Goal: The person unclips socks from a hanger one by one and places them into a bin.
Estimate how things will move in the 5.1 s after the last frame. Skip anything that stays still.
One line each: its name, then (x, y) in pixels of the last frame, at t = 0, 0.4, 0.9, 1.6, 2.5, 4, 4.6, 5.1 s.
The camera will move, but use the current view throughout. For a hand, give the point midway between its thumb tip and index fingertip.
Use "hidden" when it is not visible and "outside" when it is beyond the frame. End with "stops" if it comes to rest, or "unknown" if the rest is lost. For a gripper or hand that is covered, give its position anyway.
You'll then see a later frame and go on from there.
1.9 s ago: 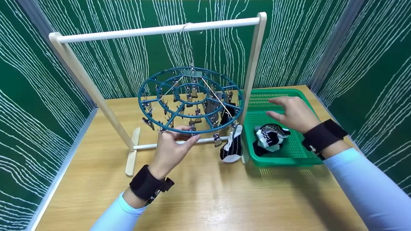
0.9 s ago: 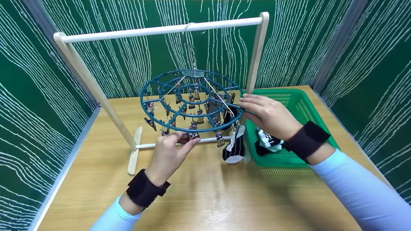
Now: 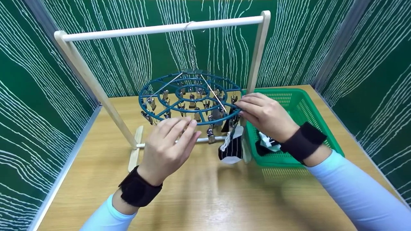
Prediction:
left hand: (205, 125) (195, 121) (178, 118) (165, 113) (194, 136) (211, 136) stops
right hand: (246, 108) (239, 111) (242, 108) (239, 110) (239, 110) (246, 115) (246, 139) (228, 155)

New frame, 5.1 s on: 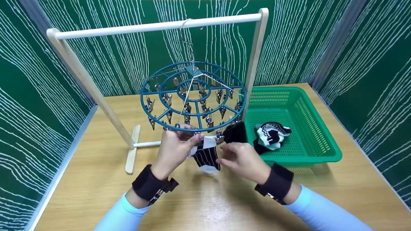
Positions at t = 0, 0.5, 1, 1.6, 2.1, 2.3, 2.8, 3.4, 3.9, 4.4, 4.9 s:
black and white striped sock: (206, 155) (208, 154) (208, 157) (211, 169) (220, 169) (229, 165) (252, 149) (278, 118) (284, 110) (275, 119) (263, 127)
right hand: (227, 154) (216, 158) (217, 159) (221, 155) (228, 154) (235, 151) (259, 134) (287, 106) (297, 99) (285, 111) (278, 126)

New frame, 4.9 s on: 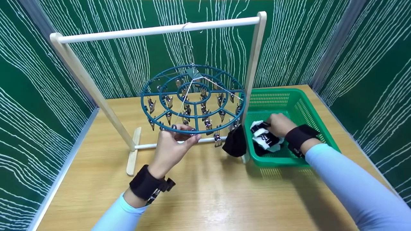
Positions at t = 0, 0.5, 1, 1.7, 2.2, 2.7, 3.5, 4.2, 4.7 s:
left hand: (206, 133) (206, 133) (204, 133) (204, 133) (204, 139) (197, 137) (201, 122) (174, 118) (168, 115)
right hand: (277, 127) (274, 126) (273, 114) (253, 111) (242, 117) (241, 115) (232, 118) (240, 108) (235, 114)

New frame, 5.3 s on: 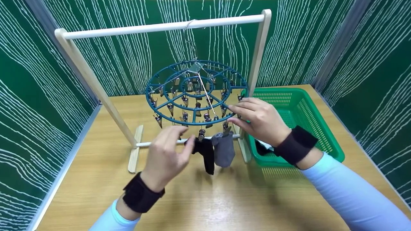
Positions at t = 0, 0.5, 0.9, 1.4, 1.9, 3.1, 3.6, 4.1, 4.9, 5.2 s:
black sock: (206, 153) (206, 153) (206, 153) (206, 153) (206, 153) (211, 154) (222, 164) (231, 164) (270, 126) (279, 115)
left hand: (199, 132) (213, 133) (215, 135) (214, 136) (214, 134) (212, 135) (212, 135) (214, 136) (212, 134) (212, 133)
right hand: (237, 113) (237, 114) (238, 114) (248, 122) (238, 148) (223, 158) (227, 156) (234, 152) (276, 113) (285, 101)

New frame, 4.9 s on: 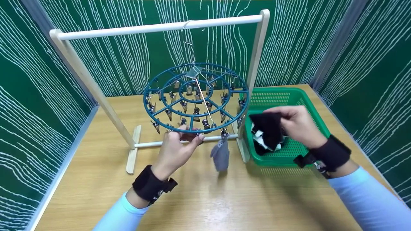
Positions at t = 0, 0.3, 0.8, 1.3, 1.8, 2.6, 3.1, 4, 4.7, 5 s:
black sock: (268, 127) (277, 116) (286, 109) (276, 122) (268, 127) (275, 125) stops
left hand: (210, 135) (210, 134) (211, 134) (210, 134) (209, 133) (208, 133) (208, 133) (201, 137) (193, 125) (186, 122)
right hand: (274, 114) (284, 101) (296, 97) (284, 113) (278, 123) (279, 101) (263, 103) (251, 105) stops

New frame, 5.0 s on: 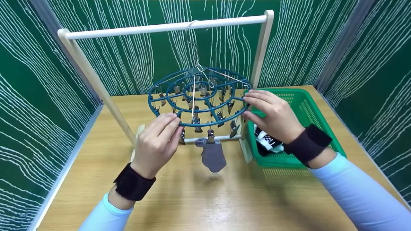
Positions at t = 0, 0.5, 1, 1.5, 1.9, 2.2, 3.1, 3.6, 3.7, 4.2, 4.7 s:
gray sock: (213, 155) (213, 155) (213, 155) (213, 155) (213, 155) (213, 155) (211, 155) (212, 153) (212, 151) (214, 153) (225, 155)
left hand: (189, 122) (188, 125) (213, 134) (216, 135) (216, 133) (215, 133) (216, 134) (214, 134) stops
right hand: (251, 105) (247, 108) (246, 108) (247, 109) (254, 113) (252, 127) (222, 154) (221, 155) (222, 155) (226, 153) (238, 146)

